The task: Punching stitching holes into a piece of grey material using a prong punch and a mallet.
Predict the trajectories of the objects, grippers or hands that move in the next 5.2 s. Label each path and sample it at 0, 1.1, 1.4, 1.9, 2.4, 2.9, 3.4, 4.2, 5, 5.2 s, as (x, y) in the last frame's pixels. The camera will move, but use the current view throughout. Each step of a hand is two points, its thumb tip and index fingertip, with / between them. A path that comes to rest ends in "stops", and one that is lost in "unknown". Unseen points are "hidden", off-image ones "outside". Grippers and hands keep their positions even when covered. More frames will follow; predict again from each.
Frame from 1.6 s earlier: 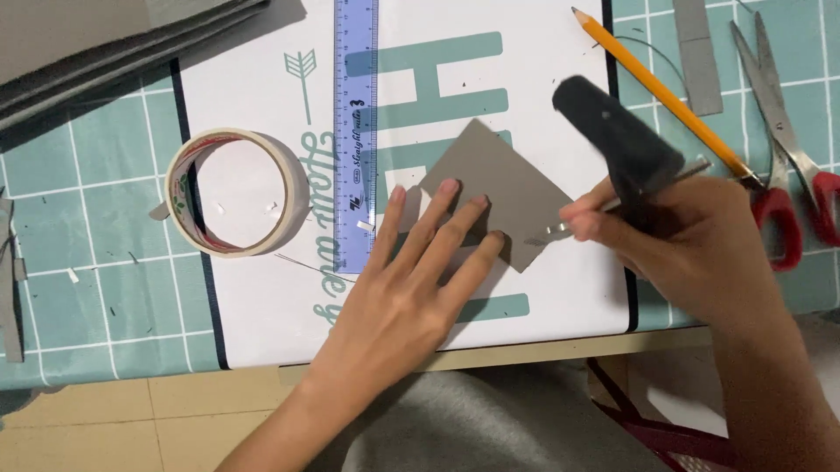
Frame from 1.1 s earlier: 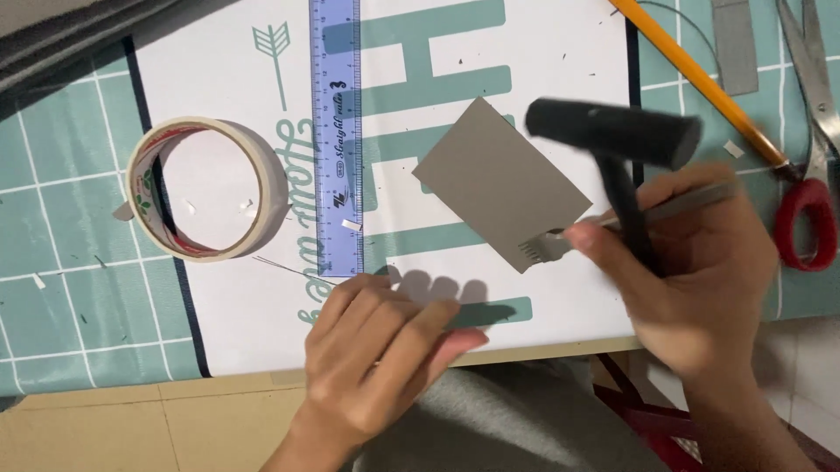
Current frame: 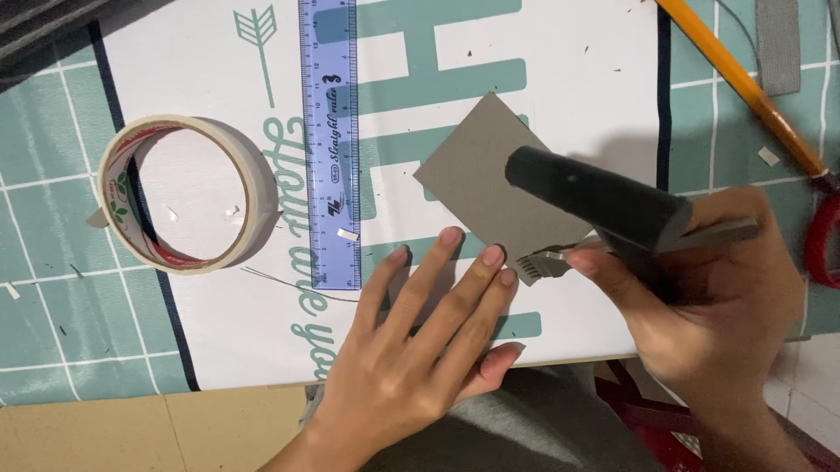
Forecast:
grey rectangular piece of material: (496, 184) (493, 184) (516, 159) (524, 193) (517, 237) stops
black mallet: (606, 210) (740, 47) (779, 176) (793, 68) outside (689, 106) (682, 124) (667, 75) (672, 61) (676, 62)
metal prong punch: (643, 246) (694, 180) (673, 189) (668, 202) (699, 130) (697, 185) (695, 192) (683, 164) (672, 159) (673, 159)
left hand: (523, 348)/(509, 276) (532, 375)/(497, 287) (521, 334)/(505, 291) (502, 301)/(488, 250) (541, 303)/(544, 262) (557, 311)/(530, 272) (555, 308)/(529, 271) (538, 287)/(524, 273) stops
right hand: (564, 264)/(649, 226) (617, 193)/(696, 177) (697, 158)/(737, 160) (656, 179)/(670, 198) (643, 142)/(711, 112) (629, 203)/(719, 166) (620, 215)/(658, 206) (610, 186)/(630, 196) (614, 169)/(637, 215) (615, 173)/(637, 222)

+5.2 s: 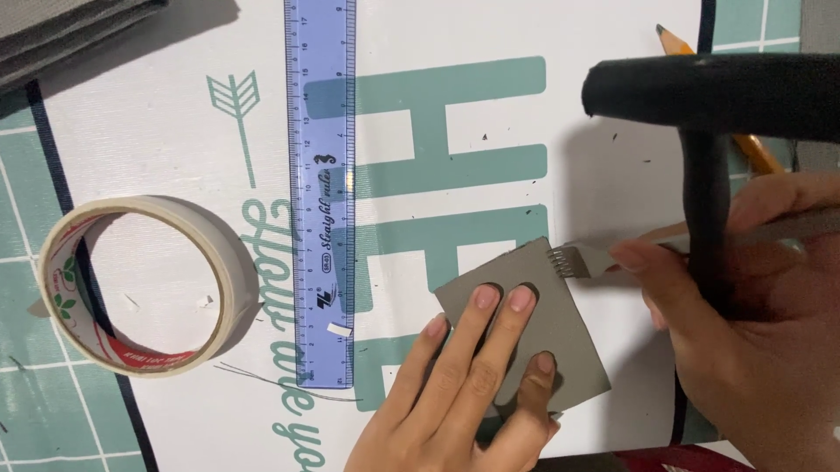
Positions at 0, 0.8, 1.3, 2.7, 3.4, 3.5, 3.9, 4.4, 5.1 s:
black mallet: (703, 138) (696, 142) (689, 152) (478, 257) (729, 105) (787, 82) (687, 112) (669, 121) (590, 190)
metal prong punch: (696, 241) (692, 243) (691, 248) (673, 275) (718, 236) (732, 235) (697, 236) (694, 236) (673, 262)
left hand: (554, 397)/(537, 382) (549, 396)/(538, 376) (549, 396)/(536, 384) (569, 440)/(536, 392) (596, 432)/(544, 323) (597, 430)/(545, 326) (592, 428)/(546, 323) stops
right hand: (630, 246)/(655, 304) (632, 246)/(651, 266) (621, 253)/(647, 267) (584, 276)/(602, 274) (632, 231)/(708, 229) (646, 225)/(731, 231) (615, 236)/(693, 222) (607, 233)/(688, 220) (578, 253)/(643, 257)

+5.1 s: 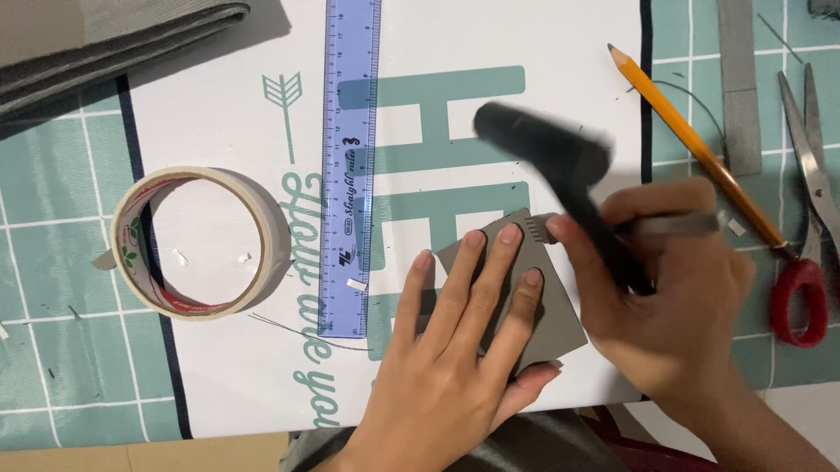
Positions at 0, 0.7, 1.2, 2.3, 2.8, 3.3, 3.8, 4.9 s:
black mallet: (564, 173) (692, 109) (645, 130) (518, 245) (669, 125) (663, 139) (660, 138) (635, 150)
metal prong punch: (630, 227) (667, 210) (656, 216) (612, 284) (661, 218) (658, 229) (657, 226) (652, 232)
right hand: (557, 224)/(608, 225) (609, 210)/(664, 201) (588, 218)/(635, 212) (557, 259)/(575, 261) (597, 214)/(643, 218) (594, 223)/(633, 232) (592, 223)/(625, 232) (576, 226)/(626, 226)

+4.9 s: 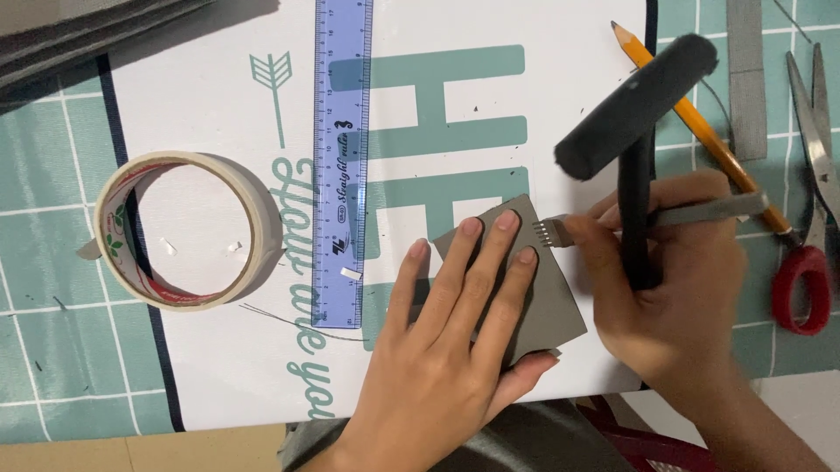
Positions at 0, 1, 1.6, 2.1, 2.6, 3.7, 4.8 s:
black mallet: (637, 134) (671, 107) (661, 138) (657, 161) (651, 160) (567, 247) (667, 211)
metal prong punch: (654, 219) (663, 203) (665, 218) (665, 233) (663, 232) (647, 279) (675, 261)
right hand: (575, 214)/(626, 213) (598, 204)/(636, 202) (588, 217)/(632, 213) (587, 234)/(622, 238) (588, 234)/(624, 235) (583, 277)/(598, 258) (599, 261)/(636, 262)

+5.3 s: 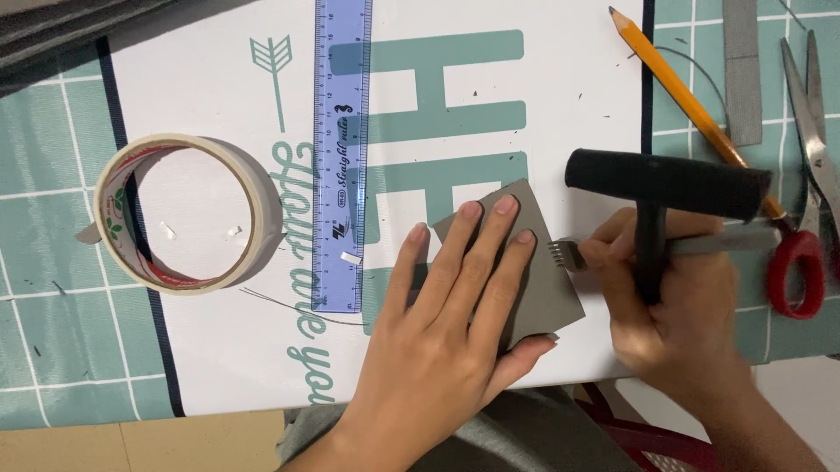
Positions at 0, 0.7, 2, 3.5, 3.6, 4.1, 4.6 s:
grey rectangular piece of material: (513, 265) (513, 264) (515, 268) (513, 266) (515, 266) (513, 267) (506, 249)
black mallet: (659, 199) (595, 245) (624, 235) (581, 262) (576, 276) (721, 213) (621, 232)
metal prong punch: (667, 246) (659, 276) (675, 276) (673, 294) (670, 311) (716, 270) (674, 274)
left hand: (562, 336)/(526, 234) (563, 335)/(527, 233) (563, 340)/(530, 259) (564, 339)/(529, 254) (556, 339)/(530, 255) (557, 334)/(528, 253) (542, 318)/(527, 234)
right hand: (591, 246)/(617, 263) (576, 277)/(612, 263) (598, 258)/(637, 286) (596, 266)/(648, 308) (604, 272)/(617, 296) (625, 257)/(662, 257) (601, 264)/(644, 269)

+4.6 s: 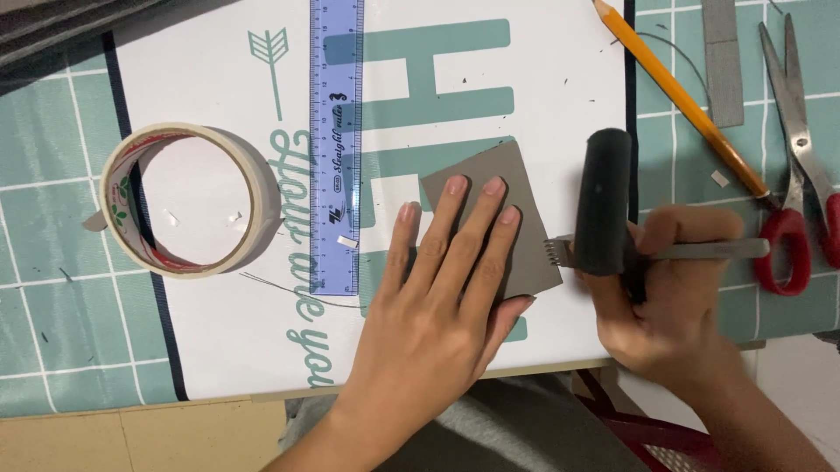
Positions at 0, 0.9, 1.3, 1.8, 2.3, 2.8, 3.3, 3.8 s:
black mallet: (608, 212) (586, 215) (583, 217) (592, 211) (539, 263) (665, 184) (600, 222) (595, 230)
metal prong punch: (659, 250) (652, 250) (652, 252) (654, 248) (632, 290) (679, 250) (660, 266) (658, 271)
right hand: (589, 245)/(630, 247) (584, 240)/(623, 248) (587, 243)/(619, 257) (589, 241)/(632, 254) (564, 258)/(609, 295) (601, 247)/(667, 242) (594, 260)/(635, 275) (592, 263)/(631, 278)

